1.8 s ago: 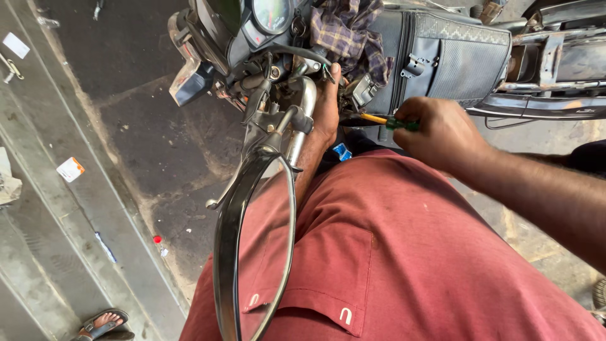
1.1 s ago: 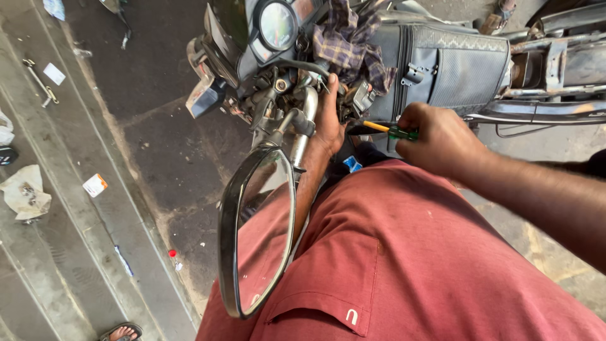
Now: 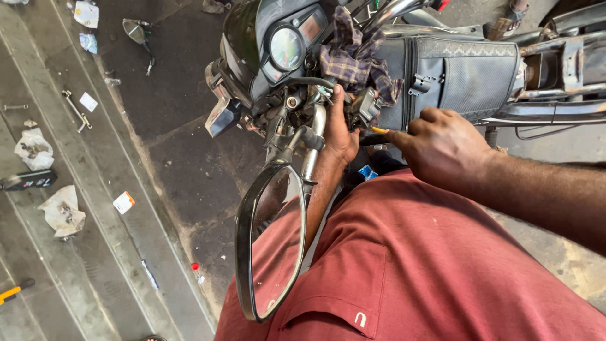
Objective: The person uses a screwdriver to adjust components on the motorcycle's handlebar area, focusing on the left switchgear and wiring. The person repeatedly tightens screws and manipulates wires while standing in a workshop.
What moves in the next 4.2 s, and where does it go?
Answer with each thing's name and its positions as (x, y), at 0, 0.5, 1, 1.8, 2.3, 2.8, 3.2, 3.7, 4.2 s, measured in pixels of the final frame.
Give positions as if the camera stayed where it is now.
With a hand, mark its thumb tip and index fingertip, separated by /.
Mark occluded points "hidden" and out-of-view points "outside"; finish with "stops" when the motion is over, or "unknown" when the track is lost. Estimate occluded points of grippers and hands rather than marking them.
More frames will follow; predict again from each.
yellow and green screwdriver: (381, 131) (385, 137) (381, 131) (437, 119) (443, 57) (407, 87) (395, 73) (391, 75) (399, 82)
black handlebar switchgear housing: (365, 109) (366, 112) (366, 110) (384, 103) (381, 88) (389, 97) (368, 80) (371, 93) (369, 99)
left hand: (336, 91)/(357, 96) (336, 92)/(349, 98) (338, 92)/(348, 97) (363, 96)/(362, 95) (364, 97)/(358, 86) (363, 88)/(361, 76) (356, 91)/(351, 70) (355, 112)/(342, 92) (363, 119)/(354, 98)
right hand: (403, 149)/(389, 133) (398, 143)/(391, 137) (406, 151)/(388, 129) (459, 122)/(449, 113) (466, 56)/(451, 50) (412, 105)/(397, 97) (370, 95)/(361, 61) (366, 96)/(369, 85) (395, 111)/(390, 104)

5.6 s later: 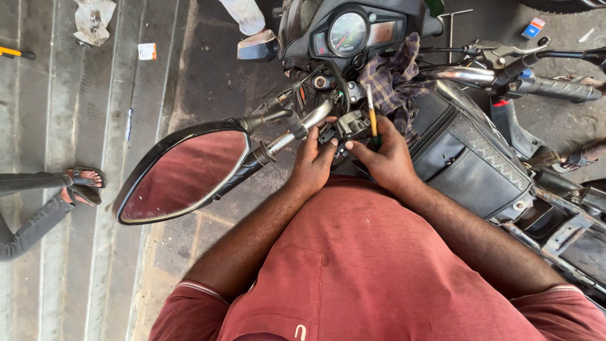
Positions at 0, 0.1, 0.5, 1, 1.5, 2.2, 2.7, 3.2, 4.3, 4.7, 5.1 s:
yellow and green screwdriver: (373, 122) (379, 120) (376, 112) (374, 111) (375, 108) (369, 120) (372, 119) (375, 116) (476, 162) (453, 145) (449, 133)
black handlebar switchgear housing: (348, 128) (347, 124) (350, 122) (350, 122) (348, 124) (345, 129) (349, 126) (351, 126) (352, 133) (370, 123) (368, 118)
left hand: (335, 140)/(334, 120) (335, 140)/(333, 120) (341, 137)/(335, 116) (343, 137)/(338, 118) (343, 140)/(334, 118) (331, 132)/(334, 123) (340, 139)/(336, 121) (342, 139)/(338, 120) (340, 141)/(336, 123) (364, 132)/(353, 116) (363, 130)/(353, 119)
right hand: (350, 144)/(363, 121) (353, 140)/(365, 118) (355, 136)/(369, 105) (352, 134)/(363, 107) (349, 132)/(360, 111) (350, 144)/(360, 107) (354, 144)/(363, 109) (356, 142)/(365, 109) (456, 169)/(463, 161) (445, 153)/(457, 152) (439, 144)/(447, 148)

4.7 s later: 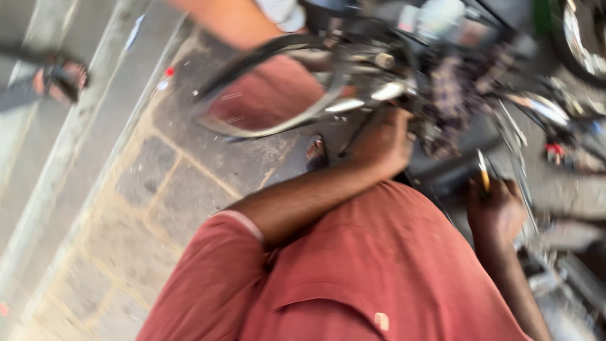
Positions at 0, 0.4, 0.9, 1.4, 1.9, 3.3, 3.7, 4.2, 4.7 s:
yellow and green screwdriver: (485, 177) (490, 165) (457, 149) (434, 123) (431, 129) (451, 113) (450, 114) (453, 119) (448, 122)
black handlebar switchgear housing: (422, 126) (424, 121) (428, 128) (414, 129) (410, 126) (431, 116) (431, 111) (432, 116) (428, 119)
left hand: (412, 133)/(408, 113) (413, 131)/(407, 116) (417, 131)/(417, 109) (412, 134)/(416, 110) (414, 133)/(416, 109) (425, 125)/(427, 98) (425, 124)/(426, 101) stops
right hand: (474, 182)/(485, 185) (474, 172)/(479, 179) (441, 154)/(446, 150) (427, 130)/(432, 120) (419, 130)/(428, 124) (441, 120)/(441, 123) (439, 119)/(439, 122) (436, 122)/(438, 125) (435, 122)/(438, 120)

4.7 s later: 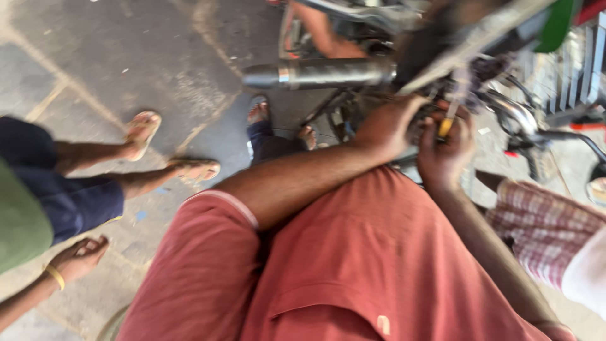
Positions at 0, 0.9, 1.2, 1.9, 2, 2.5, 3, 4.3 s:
yellow and green screwdriver: (446, 123) (442, 128) (449, 129) (436, 123) (435, 122) (474, 138) (431, 149) (417, 235)
black handlebar switchgear housing: (427, 116) (424, 121) (431, 120) (413, 116) (414, 116) (424, 122) (429, 115) (403, 126)
left hand: (420, 123)/(426, 100) (419, 128)/(427, 104) (421, 128)/(430, 105) (415, 123)/(420, 102) (415, 123)/(420, 102) (416, 123)/(422, 100) (419, 132)/(430, 102) (408, 134)/(403, 105)
right hand: (433, 120)/(438, 119) (433, 125)/(441, 123) (438, 129)/(442, 129) (432, 123)/(439, 113) (432, 122)/(437, 114) (435, 137)/(460, 129) (429, 146)/(438, 121) (400, 227)/(400, 229)

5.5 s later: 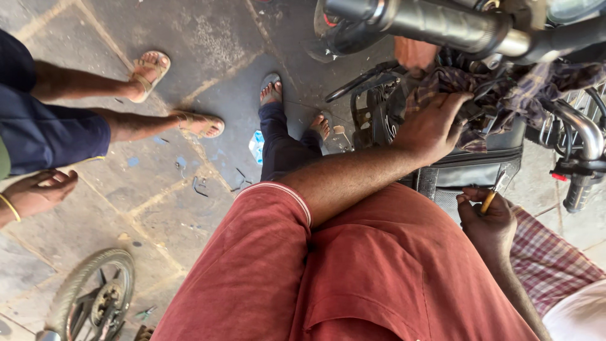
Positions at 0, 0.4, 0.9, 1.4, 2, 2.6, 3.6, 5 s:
yellow and green screwdriver: (489, 200) (488, 193) (491, 150) (486, 152) (487, 159) (499, 150) (484, 161) (492, 141)
black handlebar switchgear housing: (473, 116) (474, 116) (472, 130) (473, 127) (477, 125) (473, 123) (466, 123) (463, 119)
left hand: (462, 125)/(467, 92) (465, 125)/(464, 90) (464, 132)/(474, 95) (465, 135)/(477, 97) (457, 133)/(472, 96) (453, 132)/(468, 91) (439, 131)/(456, 99) (457, 126)/(455, 104)
right hand: (462, 199)/(467, 197) (469, 185)/(470, 180) (482, 146)/(491, 133) (480, 147)/(492, 138) (473, 152)/(484, 138) (480, 142)/(487, 139) (473, 149)/(481, 148) (486, 128)/(507, 132)

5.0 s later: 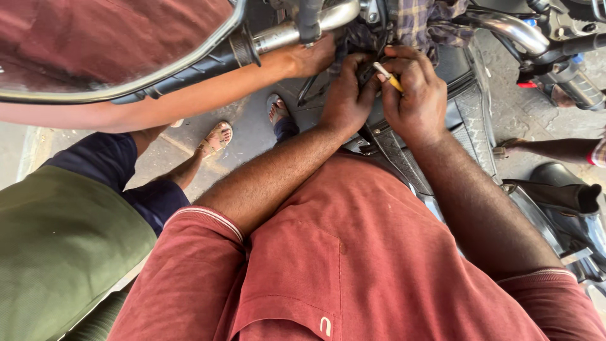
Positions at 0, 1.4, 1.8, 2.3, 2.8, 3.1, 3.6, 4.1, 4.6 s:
yellow and green screwdriver: (394, 82) (404, 71) (406, 76) (403, 77) (403, 78) (404, 76) (405, 77) (411, 75) (413, 82)
black handlebar switchgear housing: (369, 72) (379, 67) (382, 66) (380, 67) (385, 70) (386, 65) (385, 67) (391, 66) (392, 73)
left hand: (379, 77)/(366, 58) (384, 77)/(363, 43) (390, 73)/(373, 59) (389, 75)/(375, 56) (391, 73)/(376, 55) (394, 71)/(378, 53) (390, 77)/(375, 57) (397, 74)/(379, 59) (397, 79)/(382, 63)
right hand: (386, 72)/(397, 69) (386, 73)/(394, 68) (391, 72)/(395, 65) (391, 71)/(397, 66) (399, 72)/(401, 63) stops

